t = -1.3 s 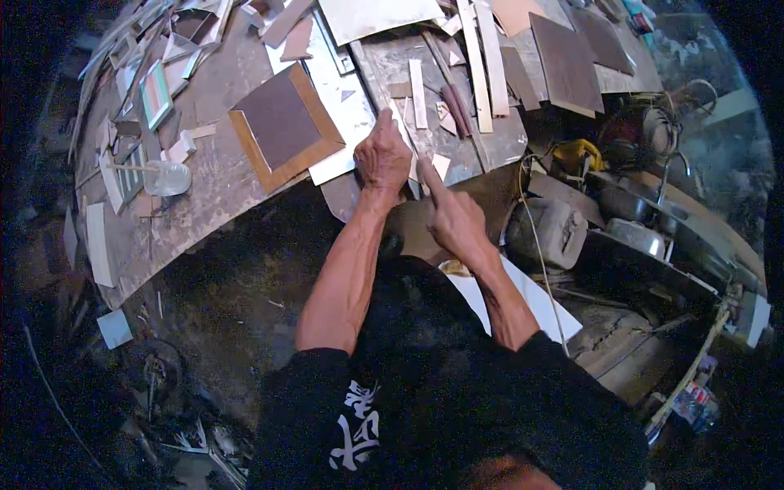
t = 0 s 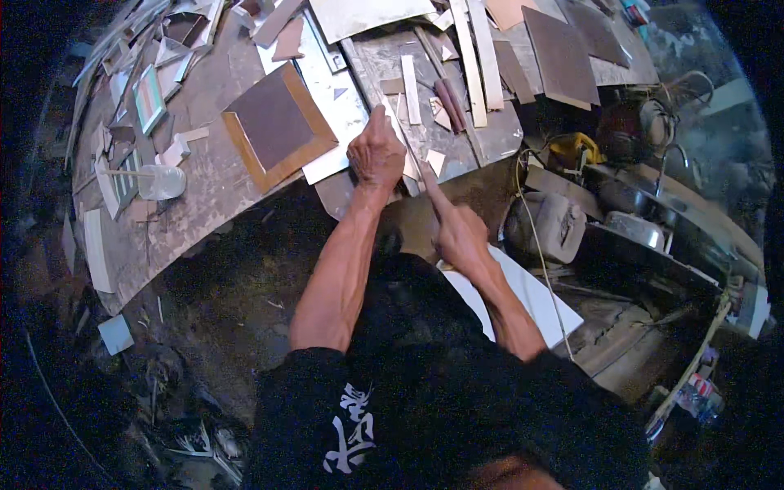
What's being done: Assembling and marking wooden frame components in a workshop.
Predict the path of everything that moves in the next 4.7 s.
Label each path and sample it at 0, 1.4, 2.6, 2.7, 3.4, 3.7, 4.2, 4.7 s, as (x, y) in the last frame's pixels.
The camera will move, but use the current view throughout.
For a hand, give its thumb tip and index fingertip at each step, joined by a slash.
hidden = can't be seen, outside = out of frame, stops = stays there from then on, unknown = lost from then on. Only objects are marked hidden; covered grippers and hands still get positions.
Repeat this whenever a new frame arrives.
thin metal hand file: (413, 153) (414, 157) (416, 164) (418, 166) (412, 156) (418, 172) (416, 164) (412, 156)

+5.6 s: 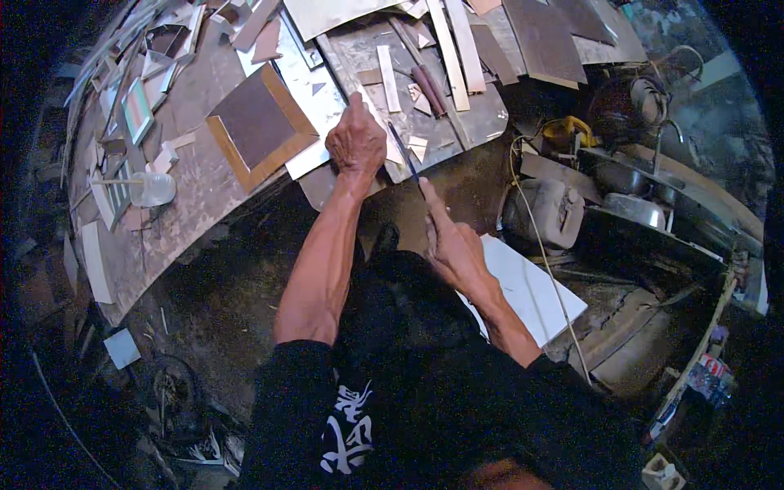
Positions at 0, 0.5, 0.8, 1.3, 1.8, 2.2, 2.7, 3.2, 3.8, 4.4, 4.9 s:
left hand: (364, 110)/(361, 104) (366, 116)/(359, 98) (370, 121)/(349, 102) (372, 123)/(351, 101) (373, 130)/(352, 102) (372, 129)/(348, 102) (372, 127)/(350, 101) (376, 126)/(353, 103) (377, 120)/(356, 100) (373, 132)/(350, 100) (374, 124)/(354, 101)
right hand: (431, 225)/(429, 182) (433, 232)/(428, 185) (436, 231)/(428, 184) (429, 212)/(415, 164) (430, 228)/(422, 180) (428, 224)/(421, 174) (422, 216)/(417, 166) (429, 225)/(425, 177) stops

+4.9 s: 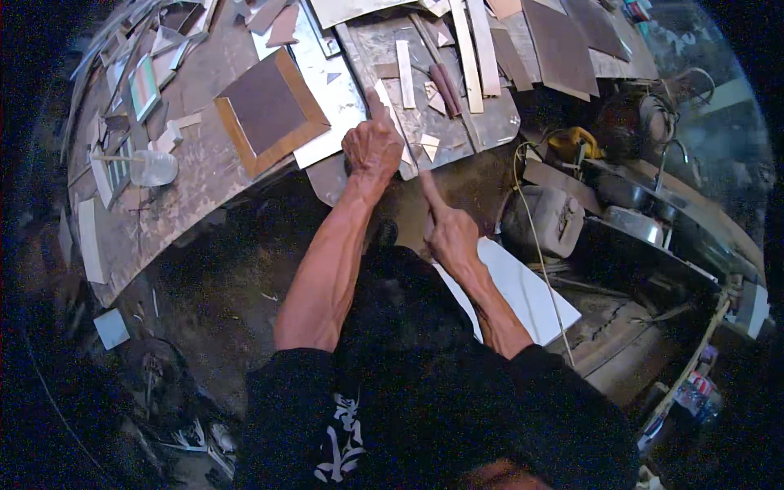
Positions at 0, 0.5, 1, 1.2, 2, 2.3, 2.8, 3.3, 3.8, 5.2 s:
thin metal hand file: (410, 152) (411, 159) (411, 166) (415, 170) (412, 168) (407, 158) (411, 163) (413, 175) stops
right hand: (438, 227)/(428, 176) (435, 237)/(432, 185) (430, 232)/(427, 186) (434, 236)/(430, 189) (433, 241)/(428, 193) (429, 231)/(424, 182) (430, 231)/(427, 185) (428, 236)/(426, 187) stops

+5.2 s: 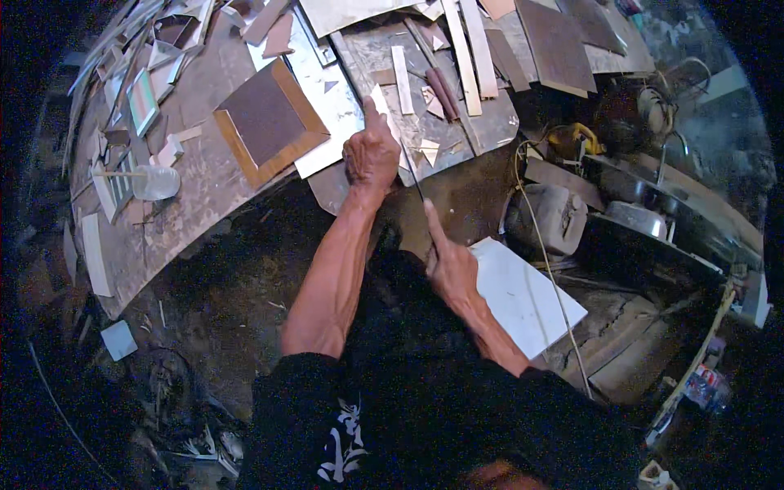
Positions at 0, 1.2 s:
thin metal hand file: (415, 179) (462, 149)
pale wooden strip with mitered tip: (387, 121) (373, 100)
left hand: (383, 120)/(366, 100) (381, 107)/(357, 79)
right hand: (431, 242)/(428, 192) (460, 178)/(467, 160)

